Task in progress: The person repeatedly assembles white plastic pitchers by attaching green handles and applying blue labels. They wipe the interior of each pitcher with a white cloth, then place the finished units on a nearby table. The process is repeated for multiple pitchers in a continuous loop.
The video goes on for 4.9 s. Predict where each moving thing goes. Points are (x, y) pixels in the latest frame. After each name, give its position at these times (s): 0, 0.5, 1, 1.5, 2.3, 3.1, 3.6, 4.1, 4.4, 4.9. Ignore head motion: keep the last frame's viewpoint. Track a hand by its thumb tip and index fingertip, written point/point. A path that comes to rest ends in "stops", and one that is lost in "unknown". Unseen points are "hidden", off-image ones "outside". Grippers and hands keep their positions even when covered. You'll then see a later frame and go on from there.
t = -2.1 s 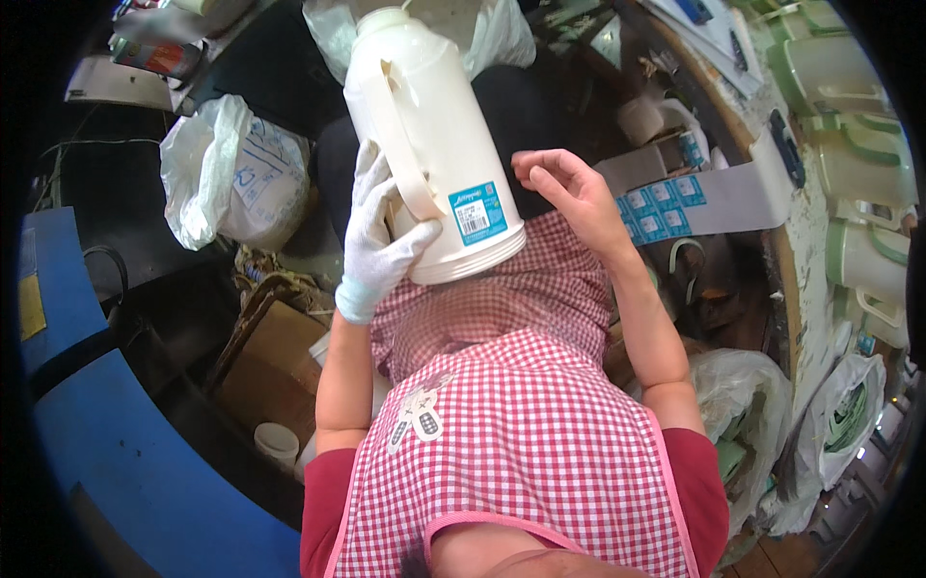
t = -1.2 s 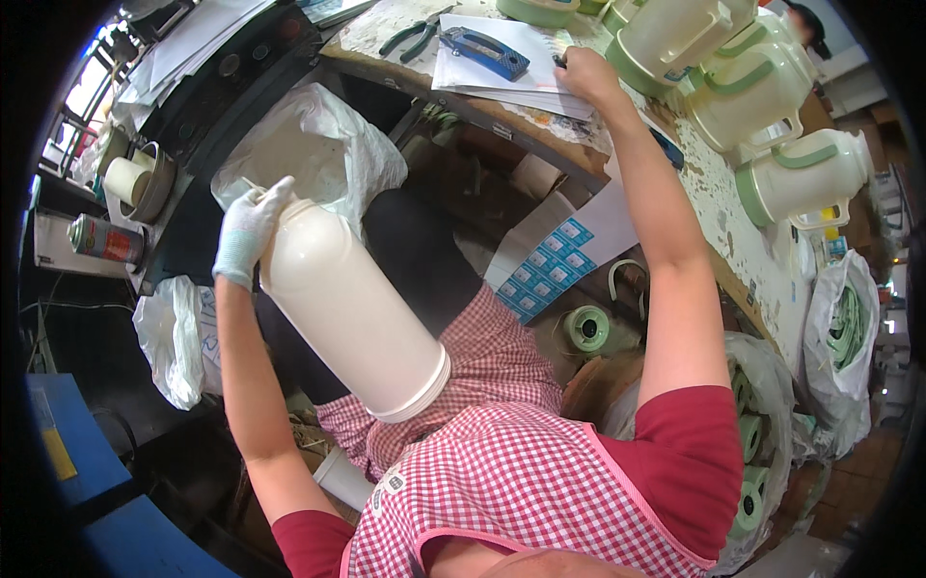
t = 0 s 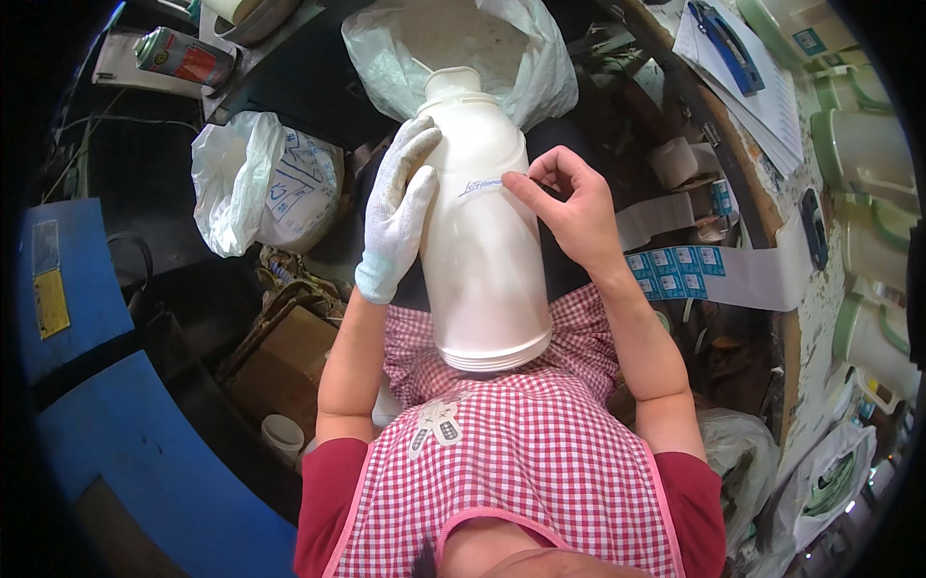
white plastic pitcher: (482, 224) (482, 226) (477, 227) (520, 309) (224, 255) (334, 256) (346, 256) (145, 280) (157, 117) hidden
small black knife: (554, 188) (533, 164) (679, 126) (773, 114) stops
small logo sticker: (480, 188) (466, 189) (447, 203) hidden hidden hidden hidden hidden hidden hidden
translucent white ring: hidden hidden hidden hidden (479, 51) (503, 156) hidden hidden hidden hidden
white plastic scrap with stem: (422, 66) (422, 63) (456, 74) (564, 121) hidden hidden hidden hidden hidden hidden
left hand: (437, 178)/(434, 136) (447, 189)/(436, 137) (468, 68)/(466, 66) (308, 76)/(498, 77) (167, 336)/(128, 276) (403, 270)/(317, 191) (426, 288)/(354, 202) (151, 361)/(74, 296) (216, 332)/(250, 231) unknown
right hand: (512, 183)/(534, 187) (492, 182)/(542, 165) (757, 68)/(768, 58) (466, 233)/(466, 160) (481, 76)/(480, 69) (493, 232)/(478, 170) (416, 297)/(376, 273) unknown

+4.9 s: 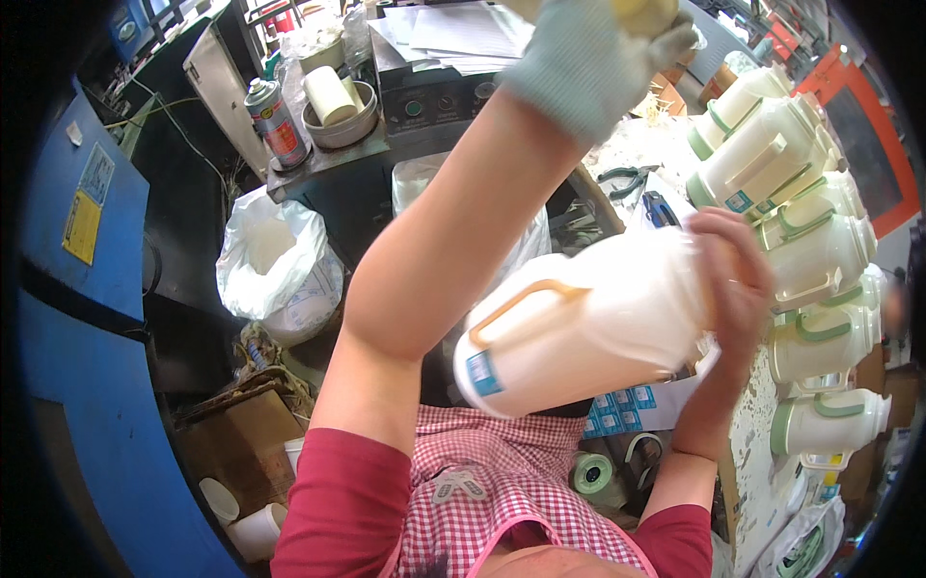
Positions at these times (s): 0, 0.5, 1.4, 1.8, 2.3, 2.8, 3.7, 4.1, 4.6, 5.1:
white plastic pitcher: (586, 321) (494, 278) (640, 296) (456, 254) (452, 320) (462, 358) (461, 349) (451, 349) (462, 355) (441, 405)
plastic bag of green handles: (805, 546) (805, 546) (805, 546) (805, 546) (805, 546) (790, 571) (778, 575) outside outside (785, 491)
left hand: outside/(639, 9) outside (494, 180)/(491, 143) (459, 198)/(457, 168) (449, 185)/(464, 180) (448, 350)/(450, 313) (456, 367)/(464, 348) (449, 353)/(454, 338) (446, 341)/(457, 319) (445, 314)/(467, 323)
right hand: (709, 242)/(699, 223) (519, 161)/(520, 140) (761, 314)/(759, 298) (691, 464)/(703, 448) (732, 566)/(731, 571) (768, 564)/(773, 564) (737, 572)/outside (720, 577)/outside (764, 574)/outside (814, 510)/(819, 511)

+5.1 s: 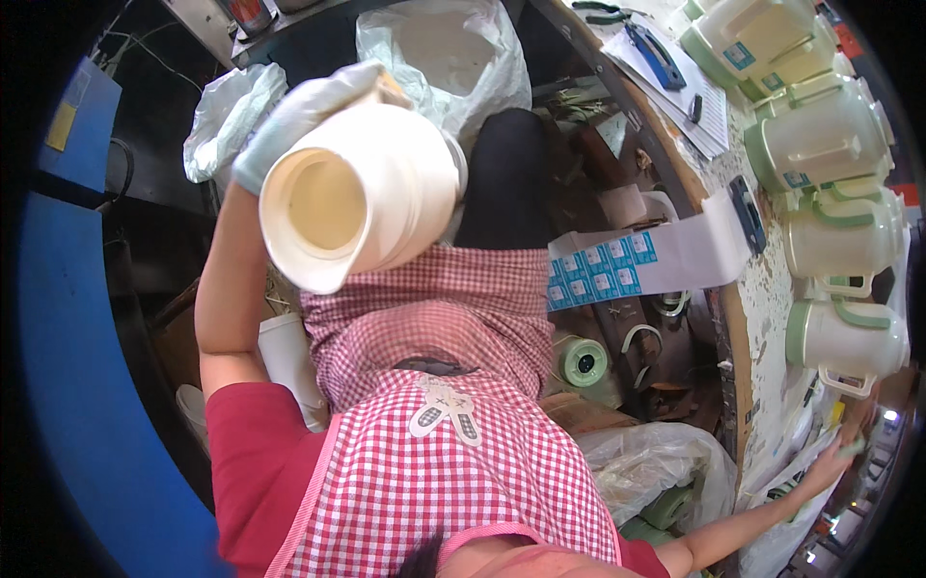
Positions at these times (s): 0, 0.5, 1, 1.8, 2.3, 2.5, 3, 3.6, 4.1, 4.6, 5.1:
white plastic pitcher: (369, 191) (366, 158) (380, 153) (462, 160) (459, 173) (440, 162) (442, 191) (435, 128) (833, 185) (819, 178) (816, 159)
white plastic pitcher: (294, 368) (294, 368) (294, 368) (294, 368) (294, 368) (294, 368) (294, 368) (294, 368) (294, 368) (288, 361) (303, 56)
green pitcher handle: (828, 484) (521, 14) outside (447, 48) (437, 54) (442, 21) (446, 31) outside (841, 208) (826, 142) hidden
left hand: (368, 68)/(401, 90) (288, 31)/(389, 65) (294, 55)/(300, 95) (358, 65)/(397, 63) (386, 90)/(414, 87) (370, 63)/(392, 56) (357, 70)/(394, 65) outside/(377, 6) (250, 204)/(269, 213) (297, 351)/(286, 338) (237, 279)/(233, 255)
right hand: (829, 444)/(832, 448) (542, 15)/(574, 36) (485, 39)/(444, 44) (522, 70)/(496, 64) (522, 75)/(494, 70) (515, 69)/(490, 70) (567, 60)/(504, 60) (511, 62)/(481, 66) (899, 270)/(887, 256) (838, 172)/(861, 215) (530, 41)/(488, 57)

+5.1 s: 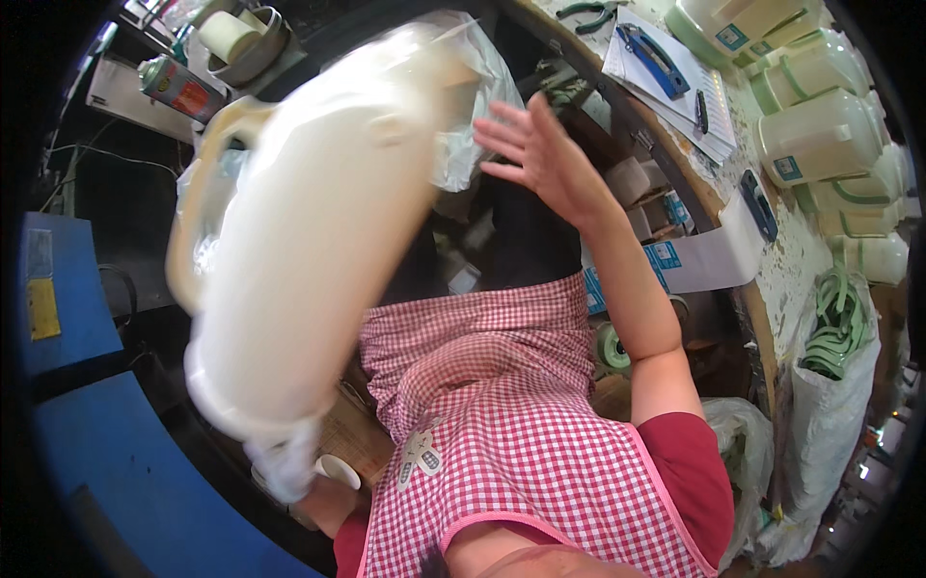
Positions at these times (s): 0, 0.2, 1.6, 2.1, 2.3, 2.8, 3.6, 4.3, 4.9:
white plastic pitcher: (318, 238) (561, 265) (454, 254) (368, 257) (228, 297) (251, 277) (355, 286) (409, 254) (456, 239)
white plastic scrap with stem: hidden (599, 101) (500, 134) hidden hidden hidden hidden hidden hidden
left hand: (315, 410)/(300, 387) (356, 366)/(362, 333) (385, 187)/(398, 135) (411, 269)/(408, 127) (170, 458)/(96, 290) (253, 311)/(190, 266) (420, 318)/(378, 255) (273, 135)/(290, 109) (715, 240)/(724, 232)
right hand: (538, 93)/(486, 103) (569, 196)/(528, 62) (450, 167)/(465, 127) unknown

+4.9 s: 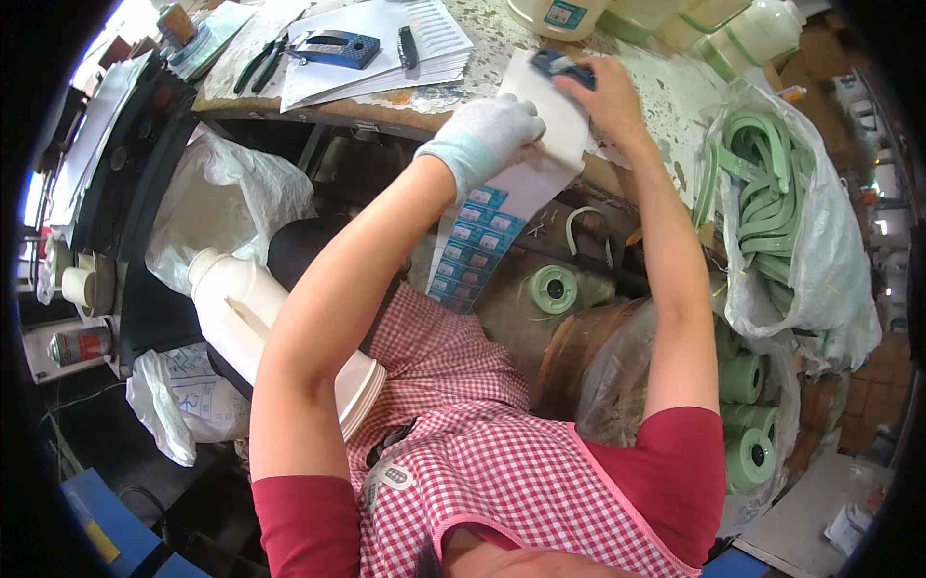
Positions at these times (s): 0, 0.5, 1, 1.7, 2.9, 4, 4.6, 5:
white plastic pitcher: (260, 325) (260, 325) (260, 325) (260, 325) (260, 325) (275, 379) (283, 373) (283, 377)
strip of blue labels: (485, 231) (636, 180) (624, 532) (520, 179) (509, 184) (483, 215) stops
blue barcode label: hidden hidden hidden (521, 88) (522, 101) (344, 393) stops
left hand: (521, 152)/(527, 136) (499, 30)/(548, 46) (472, 567)/(548, 525) (493, 152)/(501, 93) (451, 190)/(461, 124) (208, 338)/(237, 334) (205, 328)/(220, 308) (215, 337)/(241, 335)
right hand: (561, 80)/(580, 66) (693, 163)/(688, 135) unknown

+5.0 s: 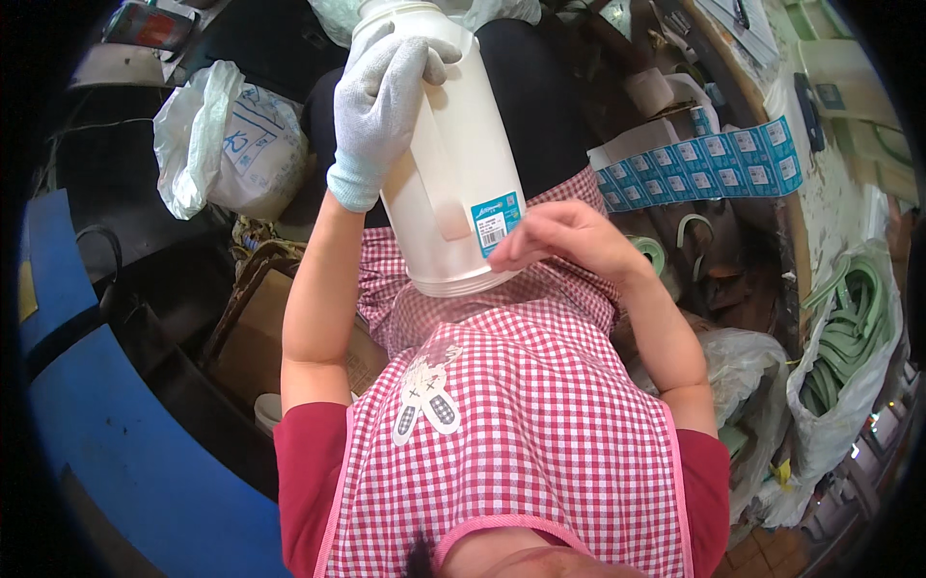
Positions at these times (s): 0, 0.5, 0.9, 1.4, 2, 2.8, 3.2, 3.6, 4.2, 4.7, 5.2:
white plastic pitcher: (449, 152) (456, 155) (448, 141) (508, 53) (448, 123) (451, 102) (448, 104) (450, 106) (448, 119) hidden hidden
small black knife: (741, 13) (741, 13) (741, 13) (724, 3) (744, 16) (525, 78) (521, 34) (506, 64) (742, 0) outside hidden
small logo sticker: hidden hidden hidden hidden hidden (439, 88) (465, 61) (450, 82) (443, 90) hidden hidden
left hand: (405, 46)/(427, 74) (405, 42)/(421, 69) (299, 12)/outside outside outside/(409, 3) (417, 99)/(426, 97) (392, 78)/(383, 89) (419, 89)/(408, 93) outside (70, 228)/(85, 146) (154, 111)/(248, 45)
right hand: (519, 218)/(500, 245) (483, 227)/(485, 223) (504, 240)/(501, 191) (725, 7)/(732, 6) (742, 15)/(743, 14) (472, 111)/(485, 102) (484, 51)/(497, 63) (473, 76)/(487, 78) outside/(757, 3) unknown

